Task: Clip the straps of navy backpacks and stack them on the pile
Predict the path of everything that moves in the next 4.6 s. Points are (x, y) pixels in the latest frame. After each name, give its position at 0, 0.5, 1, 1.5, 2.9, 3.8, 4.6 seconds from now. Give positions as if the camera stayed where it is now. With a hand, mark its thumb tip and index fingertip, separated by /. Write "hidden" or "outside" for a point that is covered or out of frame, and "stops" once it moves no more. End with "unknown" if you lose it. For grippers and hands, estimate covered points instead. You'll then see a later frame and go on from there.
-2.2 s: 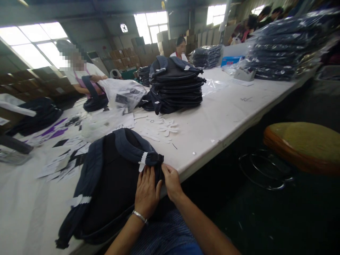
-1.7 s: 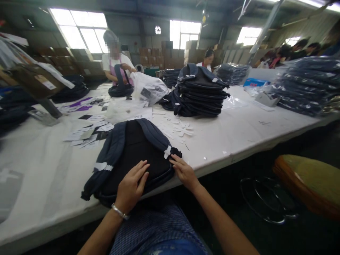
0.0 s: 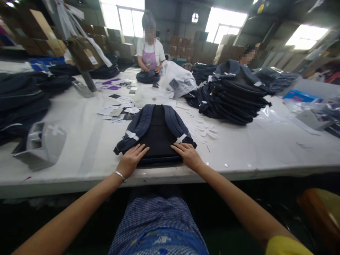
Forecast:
navy backpack: (156, 135) (153, 137) (148, 138) (149, 142) (153, 136) (153, 139) (144, 141)
left hand: (137, 155)/(148, 148) (122, 167)/(120, 161) (128, 156)/(123, 144) (117, 164)/(118, 159) (133, 157)/(116, 147) (128, 154)/(127, 148) (126, 155)/(129, 151)
right hand: (180, 155)/(170, 147) (160, 151)/(149, 144) (158, 150)/(149, 142) (159, 161)/(145, 153) (166, 144)/(163, 139) (146, 153)/(139, 138) (135, 148)/(133, 140)

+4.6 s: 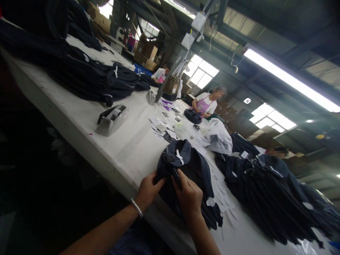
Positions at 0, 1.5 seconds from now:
navy backpack: (187, 178) (178, 180)
left hand: (167, 178)/(166, 174) (142, 178)/(145, 173)
right hand: (176, 179)/(179, 170) (183, 229)/(181, 209)

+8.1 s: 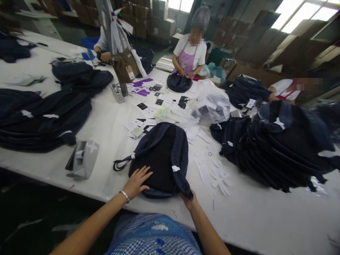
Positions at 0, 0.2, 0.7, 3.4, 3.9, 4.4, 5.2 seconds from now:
white strap clip: (133, 155) (133, 155) (133, 155) hidden hidden hidden (165, 168)
left hand: (148, 187)/(153, 174) (149, 189)/(155, 176) (140, 174)/(144, 168) unknown
right hand: (188, 183)/(184, 183) (194, 193)/(194, 188) (164, 201)/(159, 190) unknown

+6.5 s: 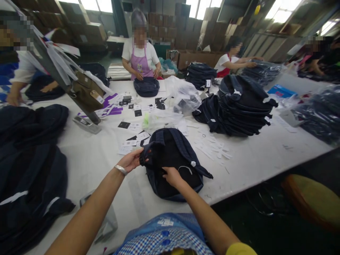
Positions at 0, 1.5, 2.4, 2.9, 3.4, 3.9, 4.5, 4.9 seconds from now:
left hand: (144, 151)/(148, 149) (149, 152)/(153, 151) (156, 177)/(156, 173) (161, 184)/(160, 179) (159, 185)/(158, 177) (159, 176)/(160, 179) (161, 176)/(161, 170) (162, 176)/(159, 172)
right hand: (165, 176)/(160, 168) (158, 176)/(159, 177) (161, 167)/(159, 165) (161, 171)/(160, 169) (163, 176)/(160, 177) (160, 179)/(160, 174) (160, 177)/(160, 176) (160, 180)/(161, 176)

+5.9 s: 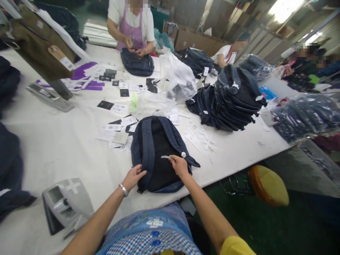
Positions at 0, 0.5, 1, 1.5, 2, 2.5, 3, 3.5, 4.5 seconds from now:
navy backpack: (159, 154) (163, 154) (165, 154) (165, 155) (163, 159) stops
white strap clip: (167, 157) (166, 160) (171, 174) (161, 169) (163, 180) (152, 179) (145, 175) stops
left hand: (147, 171)/(145, 169) (150, 173)/(149, 171) (153, 173)/(151, 170) (152, 173)/(150, 169) (149, 176)/(145, 172) (151, 177)/(143, 171) (150, 177)/(145, 172) (145, 176)/(145, 172) (142, 179)/(143, 175)
right hand: (169, 158)/(167, 158) (168, 156)/(165, 156) (171, 173)/(171, 176) (160, 167)/(158, 166) (153, 182)/(150, 181) (152, 182)/(152, 178) (157, 180)/(153, 181) (148, 175)/(150, 176) (146, 177)/(148, 171)

